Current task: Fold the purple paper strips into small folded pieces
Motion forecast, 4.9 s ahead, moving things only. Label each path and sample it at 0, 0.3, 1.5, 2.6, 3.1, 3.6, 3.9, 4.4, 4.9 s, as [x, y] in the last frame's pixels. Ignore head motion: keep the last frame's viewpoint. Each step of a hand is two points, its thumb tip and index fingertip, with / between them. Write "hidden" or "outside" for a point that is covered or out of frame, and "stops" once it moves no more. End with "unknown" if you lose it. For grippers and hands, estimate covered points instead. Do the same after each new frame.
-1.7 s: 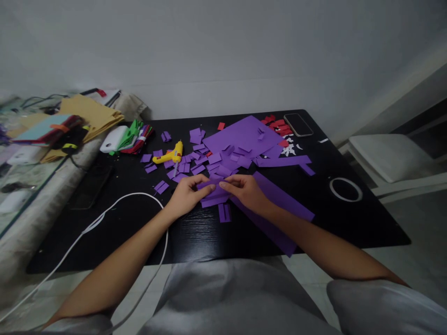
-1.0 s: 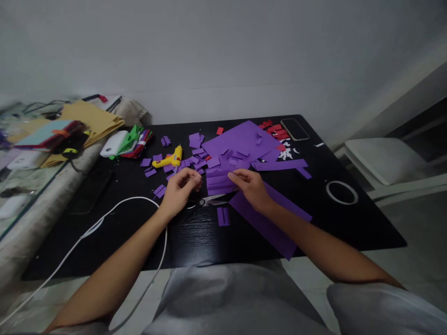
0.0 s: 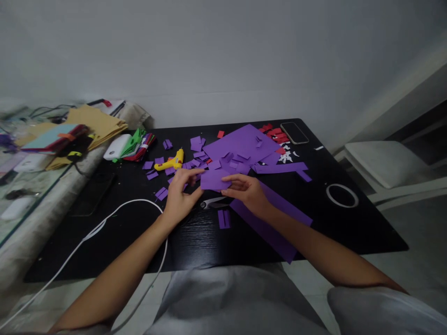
purple paper strip: [215, 181] [214, 181] [214, 180] [215, 183] [216, 190] stops
left hand: [205, 186]/[205, 172] [214, 191]/[210, 177] [211, 183]/[206, 186] [212, 192]/[212, 178] [212, 192]/[214, 188] [215, 194]/[216, 188] [215, 194]/[215, 189] stops
right hand: [222, 194]/[222, 180] [221, 195]/[222, 181] [222, 188]/[224, 186] [223, 187]/[224, 183] [219, 191]/[217, 186] [220, 190]/[219, 190] stops

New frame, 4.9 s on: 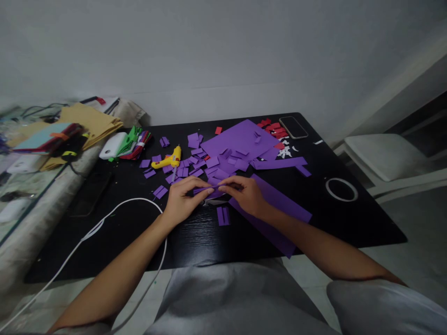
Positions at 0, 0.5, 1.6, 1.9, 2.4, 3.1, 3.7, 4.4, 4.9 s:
purple paper strip: [214, 191] [215, 187] [212, 176] [210, 176] [211, 177] [212, 177] [214, 177] [212, 189] [215, 183]
left hand: [212, 190]/[212, 188] [210, 186]/[207, 185] [206, 182]/[193, 170] [207, 182]/[190, 174] [211, 185]/[207, 184] [212, 184]/[207, 184] [212, 185]/[200, 183] [213, 192]/[212, 189] [211, 184]/[207, 182]
right hand: [220, 187]/[218, 186] [221, 184]/[220, 183] [220, 184]/[224, 181] [220, 187]/[226, 175] [219, 188]/[221, 184] [221, 183]/[222, 182] [220, 186]/[224, 172] [218, 195]/[220, 188] [219, 186]/[221, 185]

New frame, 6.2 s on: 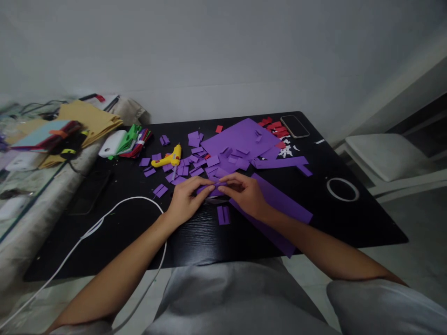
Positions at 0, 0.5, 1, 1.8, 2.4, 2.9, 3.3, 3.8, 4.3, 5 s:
left hand: [213, 189]/[215, 185] [213, 186]/[214, 186] [212, 185]/[212, 185] [217, 186]/[215, 187] [214, 185]/[212, 186] [212, 185]/[211, 183] [207, 181]/[206, 183] [215, 187]/[213, 188] [217, 186]/[214, 187] [218, 188]/[215, 182]
right hand: [218, 189]/[220, 182] [219, 186]/[219, 185] [219, 187]/[219, 184] [219, 186]/[218, 183] [222, 180]/[223, 180] [221, 182]/[222, 182] [223, 179]/[225, 179] [220, 184]/[222, 185] stops

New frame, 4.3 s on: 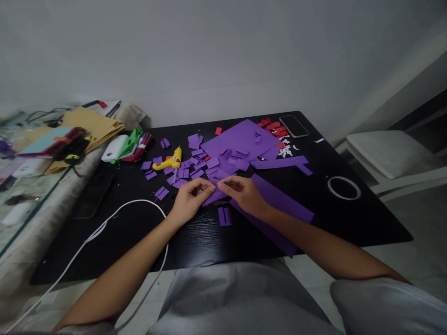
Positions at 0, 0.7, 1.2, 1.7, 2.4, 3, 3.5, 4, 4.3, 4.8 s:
purple paper strip: [217, 194] [218, 197] [217, 189] [220, 187] [222, 182] [223, 184] [221, 190] [220, 195] stops
left hand: [217, 187]/[214, 188] [218, 189]/[215, 184] [216, 186]/[207, 182] [215, 188]/[213, 182] [215, 186]/[213, 189] stops

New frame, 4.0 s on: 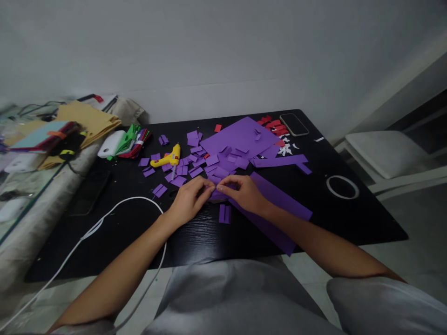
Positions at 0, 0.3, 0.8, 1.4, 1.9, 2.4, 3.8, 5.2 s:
purple paper strip: [219, 193] [218, 190] [218, 192] [218, 193] [218, 191] [219, 190] [220, 183] [217, 178]
left hand: [213, 189]/[214, 190] [210, 187]/[211, 188] [213, 188]/[211, 190] [214, 188]/[214, 189] [212, 188]/[211, 190] [211, 187]/[211, 189] [209, 183]/[211, 180] [215, 188]/[208, 180]
right hand: [218, 187]/[217, 189] [218, 185]/[219, 187] [218, 185]/[219, 187] [218, 186]/[218, 188] [219, 184]/[220, 187] [221, 183]/[222, 186] [227, 171]/[229, 173] [218, 184]/[225, 181]

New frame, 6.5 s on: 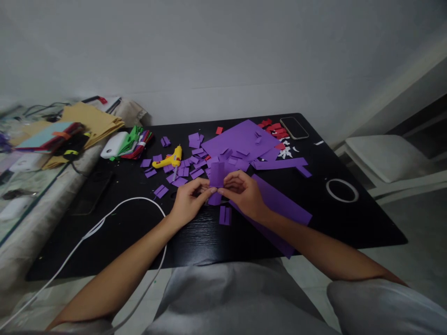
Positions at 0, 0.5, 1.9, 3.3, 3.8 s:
left hand: [217, 191]/[213, 187] [218, 192]/[214, 187] [214, 191]/[213, 186] [219, 192]/[208, 178] [215, 190]/[215, 187]
right hand: [218, 191]/[226, 181] [218, 189]/[221, 185] [218, 192]/[217, 186] [219, 189]/[222, 179] [217, 192]/[216, 184]

